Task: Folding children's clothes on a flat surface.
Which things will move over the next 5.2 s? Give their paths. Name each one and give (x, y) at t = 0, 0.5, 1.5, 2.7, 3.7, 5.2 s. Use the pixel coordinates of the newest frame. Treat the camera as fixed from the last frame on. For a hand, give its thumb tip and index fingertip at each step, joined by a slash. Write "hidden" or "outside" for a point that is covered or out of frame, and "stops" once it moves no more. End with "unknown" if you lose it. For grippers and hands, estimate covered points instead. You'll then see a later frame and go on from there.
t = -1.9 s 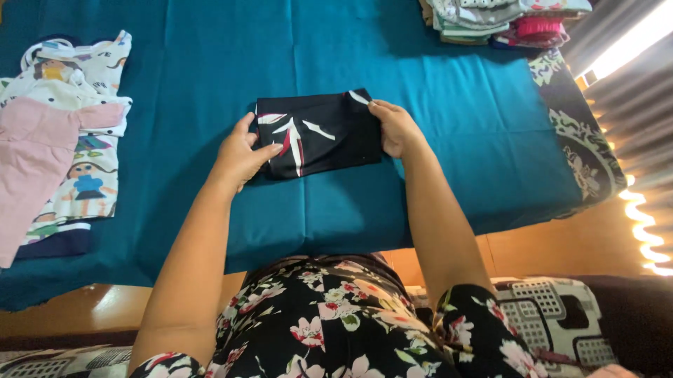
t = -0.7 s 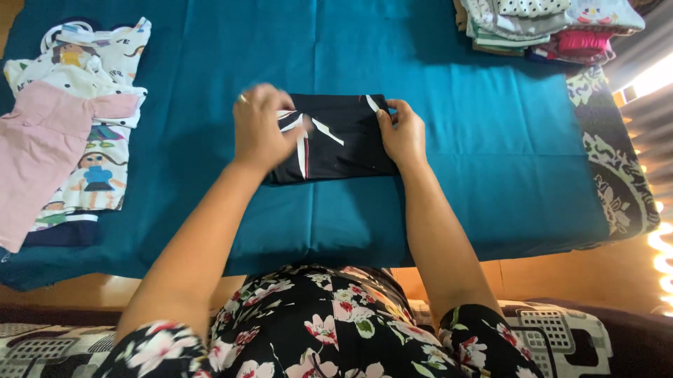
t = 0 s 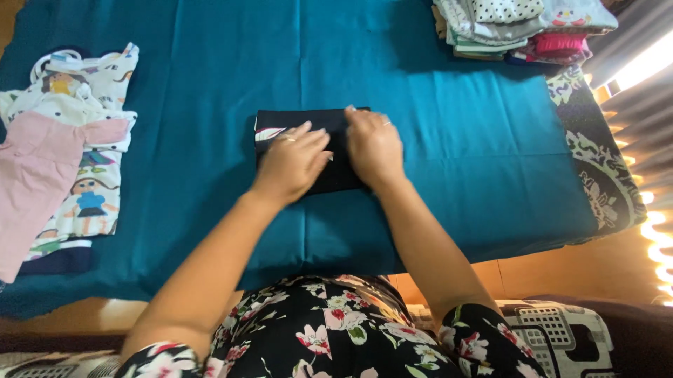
black shirt with red and white print: (324, 150) (317, 153) (322, 150) (341, 147) (332, 158) (351, 147)
left hand: (328, 159)/(324, 144) (311, 155)/(294, 116) (320, 169)/(296, 126) (276, 137)/(264, 98) (344, 183)/(323, 129) (322, 155)/(307, 136)
right hand: (357, 125)/(359, 108) (343, 142)/(351, 115) (359, 138)/(378, 131) (302, 195)/(288, 178) (341, 128)/(341, 101) (364, 141)/(375, 115)

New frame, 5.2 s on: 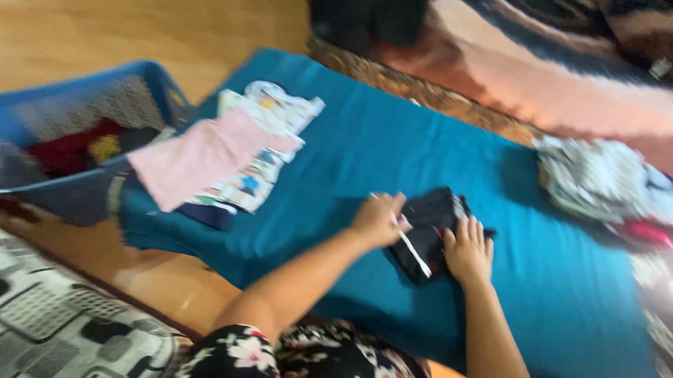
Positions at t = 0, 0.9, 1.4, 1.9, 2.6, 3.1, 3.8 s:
black shirt with red and white print: (433, 231) (406, 231) (416, 181) (407, 209) (410, 216) (402, 215) outside
left hand: (408, 226)/(402, 205) (361, 189)/(414, 197) (362, 152)/(410, 147) (366, 169)/(371, 153) (419, 212)/(416, 186) (406, 211)/(401, 184) (455, 243)/(461, 203)
right hand: (445, 232)/(462, 215) (415, 292)/(415, 253) (462, 203)/(456, 189) (457, 209)/(451, 212) (454, 216)/(463, 212) (439, 220)/(439, 213) outside

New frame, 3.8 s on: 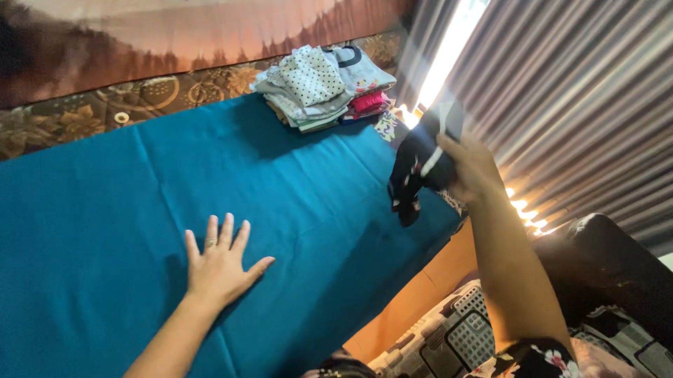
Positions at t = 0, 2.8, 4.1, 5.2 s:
black shirt with red and white print: (423, 163) hidden (361, 80) (361, 80)
pink dress with white polka-dot top: hidden outside (172, 243) (243, 245)
left hand: (268, 260)/(242, 221) outside outside (219, 307)/(199, 275)
right hand: (436, 134)/(427, 126) (358, 232)/(351, 233) (312, 150)/(288, 136) (273, 245)/(266, 229)

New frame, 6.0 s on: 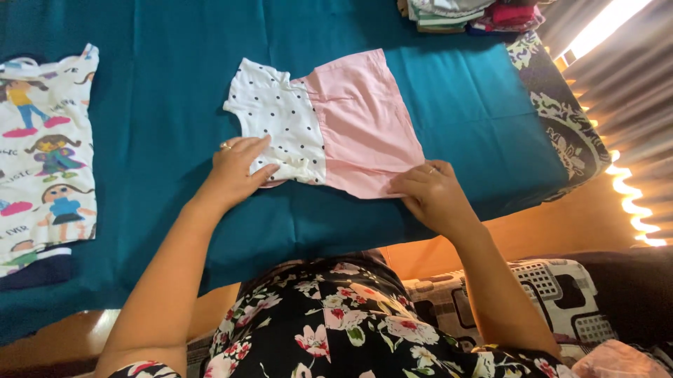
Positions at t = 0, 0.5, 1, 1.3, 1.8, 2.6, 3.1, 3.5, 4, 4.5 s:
pink dress with white polka-dot top: (324, 128) (327, 141) (326, 149) (323, 154) (323, 127) (325, 125) stops
left hand: (275, 169)/(266, 138) (258, 232)/(250, 221) (307, 126)/(298, 98) (294, 123)/(282, 100) (242, 70)/(230, 67) (293, 112)/(276, 84) (286, 129)/(269, 99) (304, 159)/(298, 129) (299, 167)/(290, 137) (317, 118)/(307, 99)
right hand: (403, 194)/(396, 191) (426, 211)/(414, 202) (318, 120)/(321, 95) (357, 93)/(365, 70) (374, 51)/(385, 36) (330, 92)/(342, 67) (358, 118)/(363, 94) (328, 159)/(337, 129) (389, 152)/(405, 125) (332, 132)/(333, 105)

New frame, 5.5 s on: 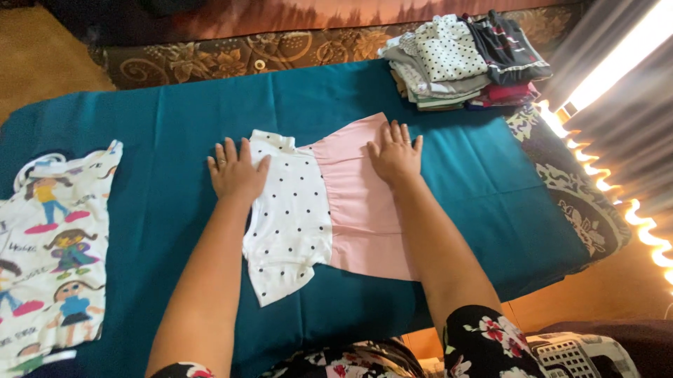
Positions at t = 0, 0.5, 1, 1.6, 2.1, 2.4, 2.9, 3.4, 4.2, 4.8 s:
pink dress with white polka-dot top: (331, 207) (331, 207) (331, 207) (331, 207) (331, 207) (332, 202) (332, 195) (325, 191) stops
left hand: (268, 157)/(242, 137) (327, 187)/(309, 163) (299, 203)/(284, 176) (325, 239)/(318, 205) (283, 291)/(285, 249) (258, 278)/(268, 263) (251, 240)/(257, 233) (261, 218)/(249, 208) (304, 216)/(289, 188) (265, 199)/(242, 174)
right hand: (370, 142)/(386, 120) (318, 195)/(321, 165) (346, 189)/(359, 165) (323, 238)/(325, 205) (392, 257)/(393, 219) (432, 263)/(419, 247) (433, 212)/(428, 208) (402, 188)/(413, 169) (348, 198)/(354, 170) (394, 180)/(403, 156)

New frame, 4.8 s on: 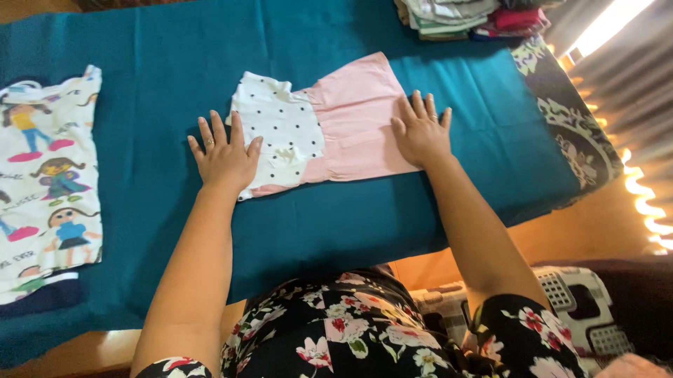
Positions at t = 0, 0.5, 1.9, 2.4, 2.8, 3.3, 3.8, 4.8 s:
left hand: (260, 139)/(234, 112) (305, 122)/(285, 95) (306, 130)/(286, 102) (280, 124)/(252, 97) (312, 155)/(308, 122) (318, 151)/(305, 123) (287, 128)/(268, 105) (244, 118)/(247, 101)
right hand: (394, 120)/(404, 96) (321, 130)/(320, 99) (337, 118)/(344, 90) (380, 103)/(397, 80) (316, 158)/(318, 127) (357, 134)/(370, 107) (371, 118)/(384, 90) (389, 86)/(387, 86)

